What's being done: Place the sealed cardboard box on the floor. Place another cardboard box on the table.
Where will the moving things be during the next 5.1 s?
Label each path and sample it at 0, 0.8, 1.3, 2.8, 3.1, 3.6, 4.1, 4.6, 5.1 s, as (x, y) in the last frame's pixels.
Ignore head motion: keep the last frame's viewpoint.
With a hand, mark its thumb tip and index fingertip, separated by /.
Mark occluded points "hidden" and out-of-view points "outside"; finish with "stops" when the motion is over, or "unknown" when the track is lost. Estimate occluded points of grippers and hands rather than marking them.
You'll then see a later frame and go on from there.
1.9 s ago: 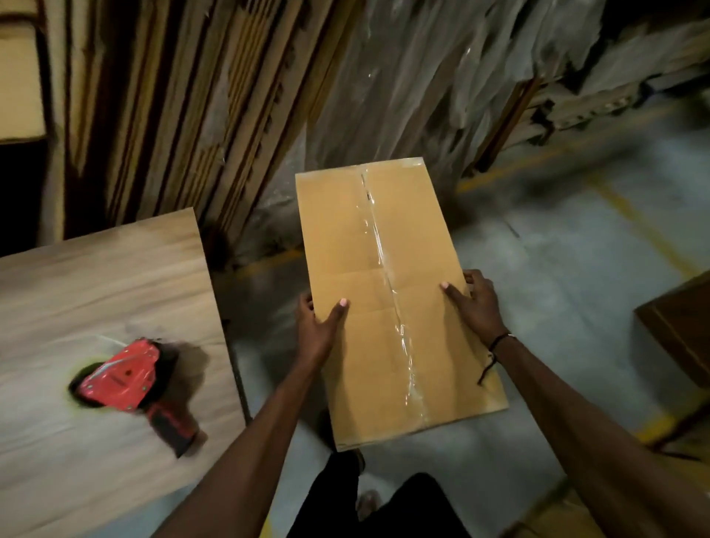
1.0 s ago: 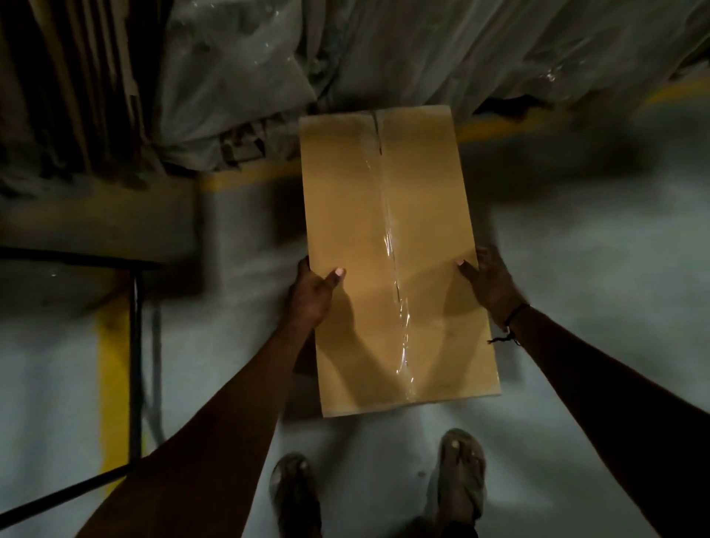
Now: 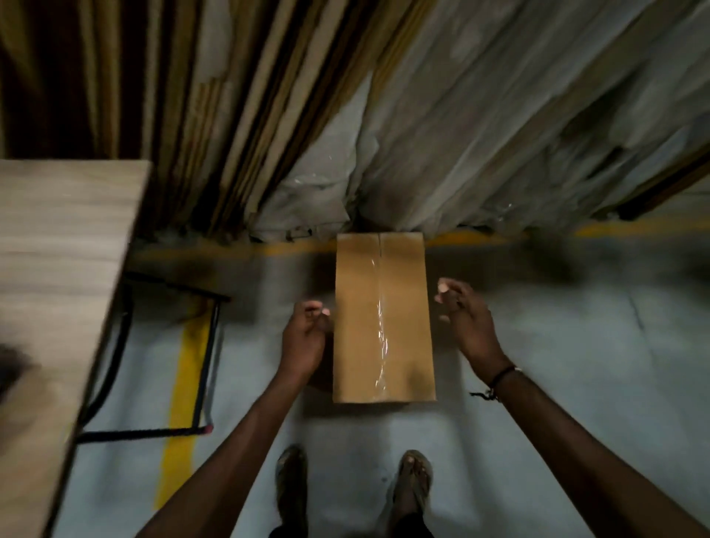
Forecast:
right hand: (441, 289)/(437, 284) outside unknown

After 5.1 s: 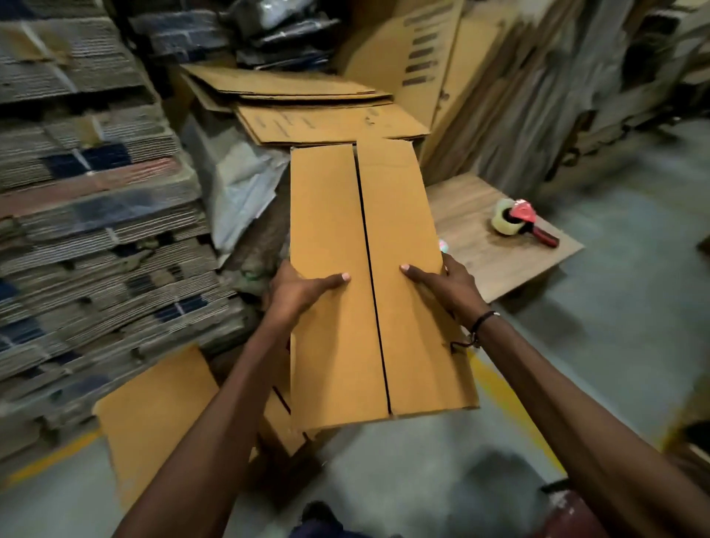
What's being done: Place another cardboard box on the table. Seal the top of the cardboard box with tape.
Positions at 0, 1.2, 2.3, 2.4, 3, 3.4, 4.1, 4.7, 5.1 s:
brown cardboard box with dark center seam: (373, 277) (436, 220) (423, 215) (423, 214) (431, 215) (448, 190) (463, 182) (457, 184) (455, 201)
red and black tape dispenser: (518, 219) (518, 219) (518, 219) (518, 219) (518, 219) (518, 219) (515, 222) (502, 170) (486, 144)
left hand: (349, 273)/(305, 258) (429, 206)/(405, 195) (425, 219)/(410, 210) (419, 219)/(408, 208) (422, 217)/(410, 206) (510, 170)/(513, 157) (533, 195)/(531, 194) (523, 182)/(506, 164) (528, 181)/(508, 171)
right hand: (406, 265)/(425, 256) (461, 201)/(479, 224) (455, 181)/(452, 172) (458, 183)/(457, 174) (478, 192)/(481, 181) (541, 176)/(539, 174) (531, 229)/(532, 229) (536, 150)/(540, 169) (528, 121)/(523, 151)

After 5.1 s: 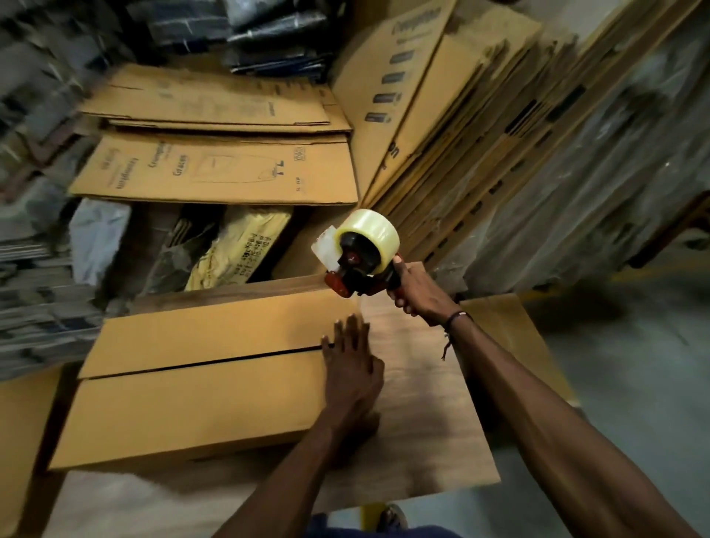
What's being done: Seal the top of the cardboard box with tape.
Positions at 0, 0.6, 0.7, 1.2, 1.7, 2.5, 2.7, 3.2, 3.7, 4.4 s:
brown cardboard box with dark center seam: (216, 362) (249, 358) (249, 358) (249, 358) (249, 358) (249, 358) (249, 358) (249, 358) (238, 362) (248, 360)
red and black tape dispenser: (364, 257) (241, 266) (205, 278) (82, 332) (145, 335) (143, 354) (146, 355) (148, 354) (143, 355) (226, 343)
left hand: (375, 356)/(363, 320) (193, 319)/(245, 315) (179, 322)/(205, 324) (70, 371)/(67, 371) (8, 383)/(11, 389) (40, 380)/(41, 391) (48, 385)/(49, 394) (99, 392)/(101, 394) (73, 387)/(92, 398) (97, 379)/(96, 384)
right hand: (395, 255)/(391, 297) (275, 259)/(272, 298) (241, 267)/(246, 309) (112, 309)/(124, 349) (173, 320)/(188, 347) (159, 329)/(206, 358) (162, 330)/(206, 358) (167, 330)/(205, 360) (159, 332)/(203, 359) (241, 323)/(279, 348)

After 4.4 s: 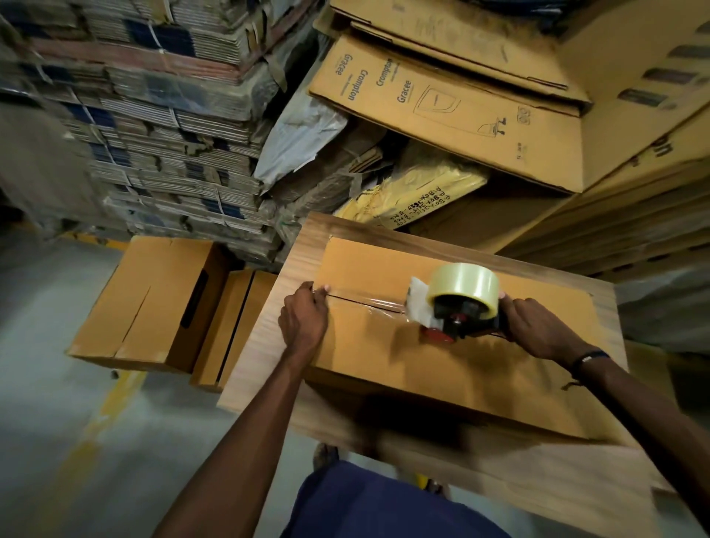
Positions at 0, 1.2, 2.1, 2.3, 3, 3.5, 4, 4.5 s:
brown cardboard box with dark center seam: (466, 327) (457, 328) (466, 328) (476, 329) (513, 338) (551, 342) (529, 331) (531, 327)
red and black tape dispenser: (459, 304) (558, 329) (652, 348) (656, 349) (698, 365) (699, 357) (698, 353) (696, 347)
left hand: (322, 285)/(312, 287) (528, 381)/(488, 327) (602, 396)/(544, 330) (628, 402)/(564, 333) (628, 389)/(587, 334) (660, 349)/(620, 360) (691, 313)/(624, 329) (684, 301)/(641, 321)
right hand: (498, 294)/(503, 330) (588, 316)/(589, 347) (677, 334)/(669, 369) (672, 338)/(669, 371) (706, 343)/(708, 383) (697, 327)/(707, 370) (686, 329)/(693, 359) (676, 321)/(688, 357)

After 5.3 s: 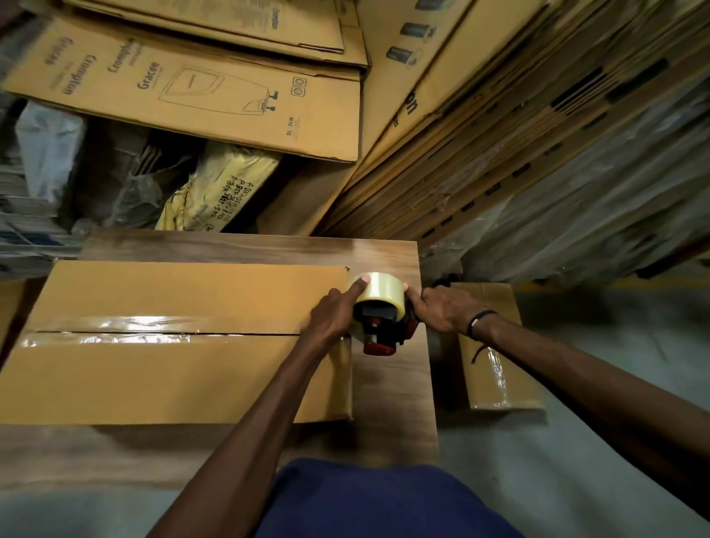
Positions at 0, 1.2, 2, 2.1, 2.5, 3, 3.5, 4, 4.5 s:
brown cardboard box with dark center seam: (186, 335) (189, 336) (184, 336) (184, 336) (174, 333) (165, 336) (176, 339) (189, 335) (184, 338)
red and black tape dispenser: (380, 312) (397, 337) (395, 352) stops
left hand: (366, 266)/(358, 296) (352, 293)/(343, 309) (322, 313)/(336, 307) (318, 312)/(330, 304) (301, 344)/(312, 312) (297, 352)/(298, 314) (230, 361)/(215, 310) (231, 367)/(216, 320) (87, 369)/(70, 322)
right hand: (400, 288)/(425, 320) (411, 384)/(412, 387) (406, 371)/(414, 361) (396, 346)/(398, 335) (322, 333)/(349, 316) (322, 327)/(358, 306) (292, 338)/(335, 309) (243, 357)/(249, 320) (256, 358)/(268, 317)

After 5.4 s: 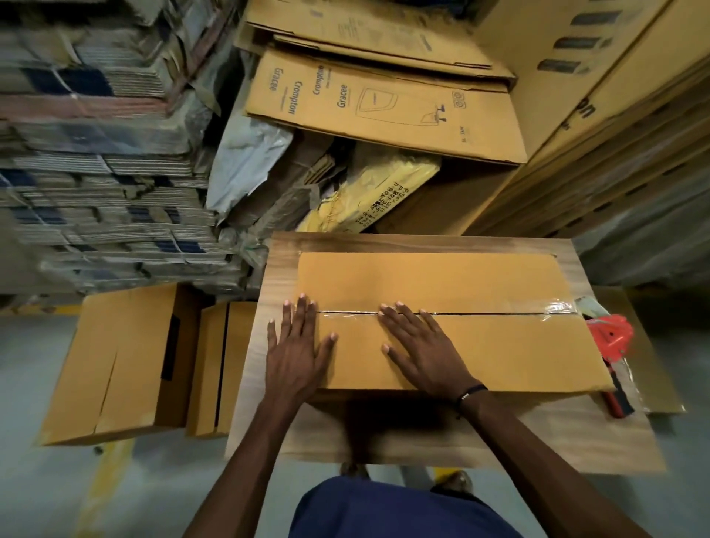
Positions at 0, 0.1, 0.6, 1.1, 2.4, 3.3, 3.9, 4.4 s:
left hand: (331, 334)/(309, 300) (324, 324)/(287, 300) (313, 302)/(301, 308) (304, 300)/(298, 308) (415, 343)/(377, 312) (409, 350)/(380, 333) (439, 346)/(405, 306) (441, 347)/(409, 306)
right hand: (389, 344)/(384, 311) (385, 345)/(382, 309) (325, 339)/(328, 304) (325, 339)/(327, 304) (431, 338)/(425, 307) (430, 337)/(424, 306) (478, 337)/(477, 303) (564, 319)/(579, 310)

